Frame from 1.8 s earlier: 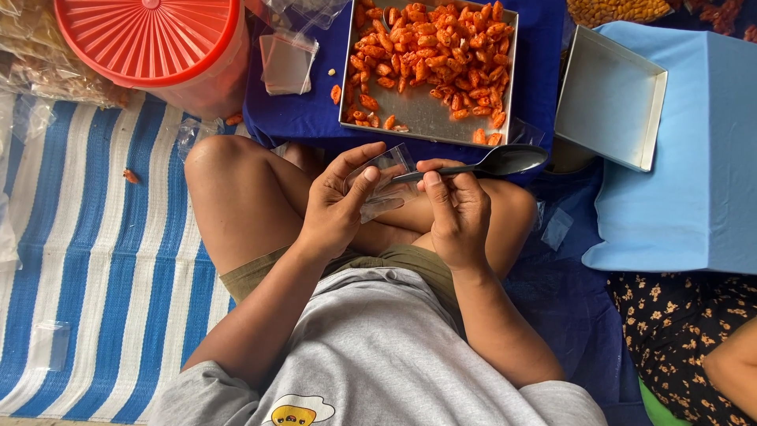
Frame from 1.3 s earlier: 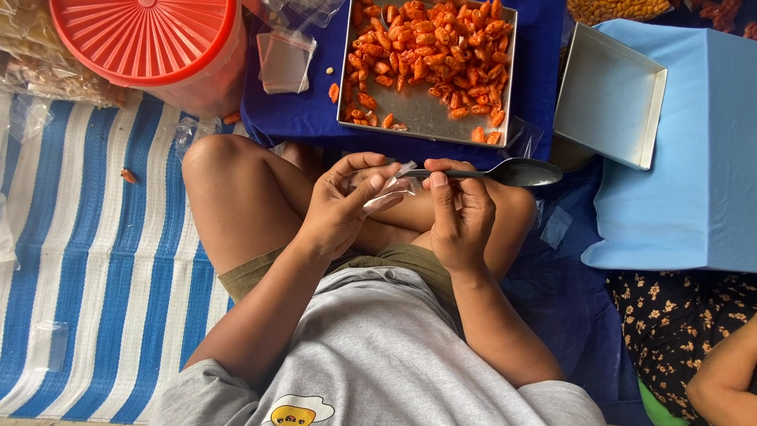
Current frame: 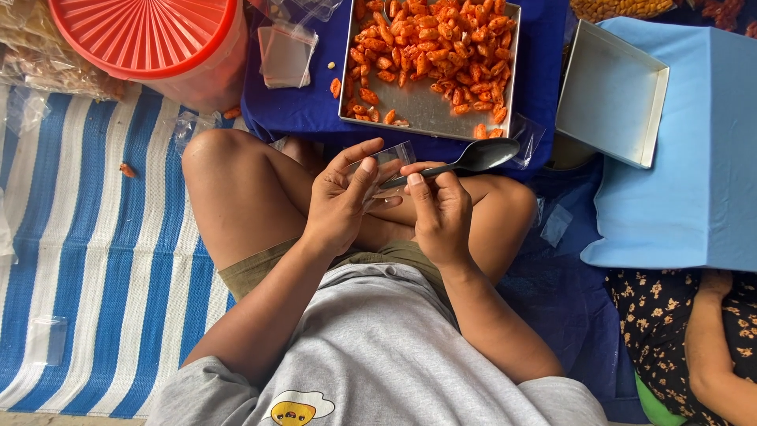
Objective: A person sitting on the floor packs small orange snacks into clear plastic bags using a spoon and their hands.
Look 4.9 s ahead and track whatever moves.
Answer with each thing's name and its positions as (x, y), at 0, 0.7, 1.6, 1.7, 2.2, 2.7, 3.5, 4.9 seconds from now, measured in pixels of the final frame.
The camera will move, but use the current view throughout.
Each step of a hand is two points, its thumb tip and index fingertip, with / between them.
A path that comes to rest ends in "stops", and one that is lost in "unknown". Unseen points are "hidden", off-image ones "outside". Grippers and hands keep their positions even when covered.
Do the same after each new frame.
black spoon: (455, 166) (482, 187) (482, 129) (479, 130) (525, 143) (515, 160) (497, 152) (482, 145)
small clear plastic bag: (383, 172) (363, 171) (393, 171) (393, 172) (394, 156) (401, 169) (393, 167) (390, 165)
left hand: (372, 160)/(379, 140) (368, 162)/(373, 171) (356, 161)/(362, 124) (323, 148)/(328, 104) (378, 144)/(381, 143) (380, 155)/(394, 139) (371, 145)/(389, 151) (383, 164)/(382, 152)
right hand: (414, 175)/(402, 173) (422, 179)/(419, 170) (425, 166)/(462, 192) (427, 163)/(463, 191) (481, 159)/(460, 172) (469, 156)/(454, 146) (453, 152)/(435, 147) (459, 150)/(437, 159)

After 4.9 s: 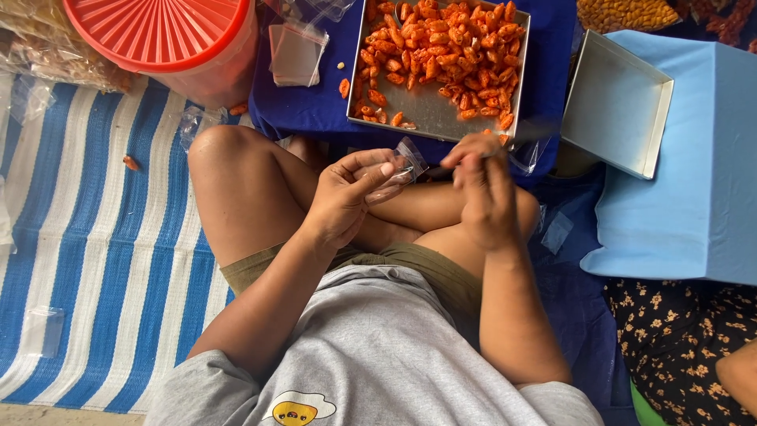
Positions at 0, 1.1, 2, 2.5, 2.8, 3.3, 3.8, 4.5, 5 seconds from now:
black spoon: (491, 151) (477, 61) (434, 122) (462, 107) (469, 112) (482, 104) (469, 105) (468, 79) (477, 87)
small clear plastic bag: (396, 168) (315, 163) (338, 148) (387, 126) (409, 132) (432, 122) (433, 120) (428, 100) (393, 92)
left hand: (390, 166)/(389, 154) (302, 166)/(307, 155) (335, 141)/(331, 137) (394, 115)/(386, 108) (414, 120)/(409, 116) (427, 110)/(431, 110) (426, 98)/(433, 103) (414, 72)/(427, 71) (380, 66)/(382, 65)
right hand: (468, 156)/(445, 164) (502, 69)/(489, 64) (444, 125)/(440, 122) (473, 108)/(463, 103) (481, 112)/(472, 111) (504, 100)/(490, 104) (481, 105)/(473, 106) (488, 78)/(475, 76) (496, 95)/(487, 87)

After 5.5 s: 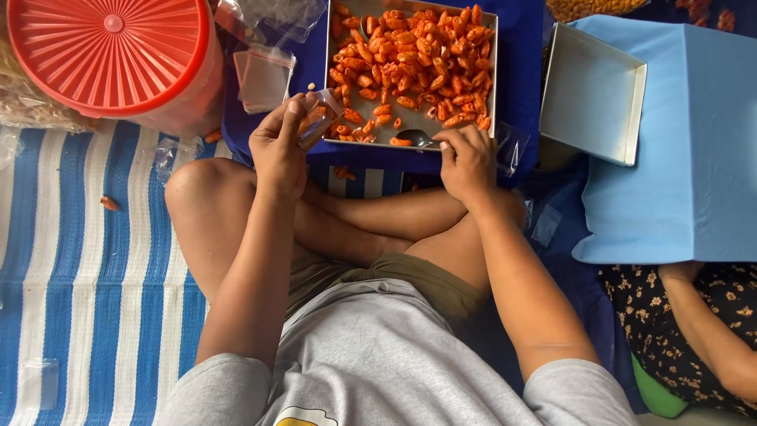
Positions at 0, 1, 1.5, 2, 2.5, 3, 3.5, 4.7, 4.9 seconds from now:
black spoon: (431, 141) (416, 126) (438, 97) (448, 112) (433, 102) (427, 94) (427, 70) (433, 98) (423, 113)
small clear plastic bag: (317, 116) (325, 124) (350, 116) (345, 113) (373, 124) (383, 116) (382, 110) (395, 123) (392, 133)
left hand: (294, 103)/(299, 95) (306, 108)/(311, 103) (335, 102)/(348, 103) (330, 102)/(343, 103) (362, 113)/(374, 111) (359, 105)/(380, 96) (354, 99)/(373, 85) (376, 106)/(389, 97) (378, 109)/(389, 102)
right hand: (445, 144)/(438, 140) (427, 125)/(421, 125) (456, 90)/(445, 93) (468, 112)/(457, 113) (451, 101)/(439, 105) (448, 86)/(437, 89) (444, 75)/(443, 71) (412, 109)/(418, 96) (401, 122)/(407, 98)

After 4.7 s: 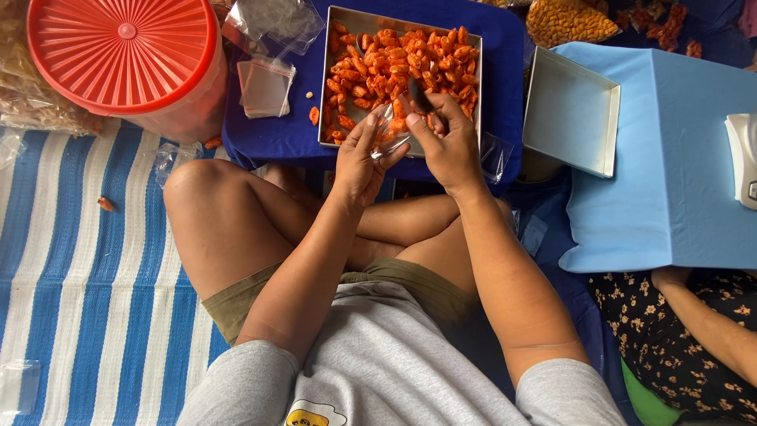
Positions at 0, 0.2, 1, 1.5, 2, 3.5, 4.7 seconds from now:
black spoon: (426, 109) (416, 123) (418, 120) (407, 127) (368, 125) (392, 106) (404, 114)
small clear plastic bag: (389, 133) (387, 141) (394, 148) (319, 123) (310, 122) (366, 139) (368, 135)
left hand: (372, 116)/(384, 108) (374, 119)/(384, 113) (394, 132)/(390, 112) (288, 118)/(301, 102) (284, 119)/(290, 105) (341, 129)/(353, 120) (376, 151)/(364, 122)
right hand: (406, 119)/(412, 107) (396, 130)/(401, 108) (406, 128)/(413, 119) (419, 131)/(415, 127) (378, 127)/(373, 128) (370, 121)/(378, 127) (388, 141)/(393, 142)

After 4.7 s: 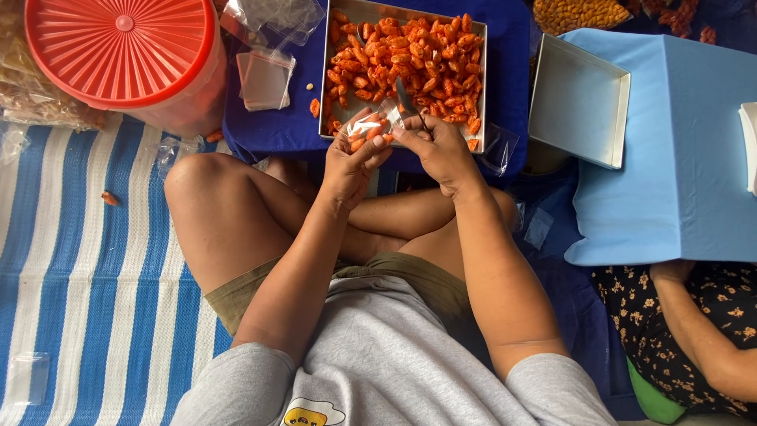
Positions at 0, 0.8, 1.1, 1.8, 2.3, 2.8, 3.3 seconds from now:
black spoon: (408, 104) (447, 104) (479, 102) (614, 143) (534, 168) (524, 162) (517, 157)
small clear plastic bag: (371, 125) (395, 124) (419, 120) (568, 136) (551, 120) stops
left hand: (380, 141)/(368, 112) (327, 117)/(377, 105) (349, 119)/(384, 108) (426, 405)/(469, 404) (307, 167)/(309, 152) (284, 81)/(274, 66) (290, 75)/(284, 63)
right hand: (392, 132)/(397, 132) (423, 112)/(427, 118) (443, 103)/(444, 113) (582, 139)/(581, 144) (530, 157)/(527, 157) (524, 161)/(521, 157) (515, 161)/(518, 151)

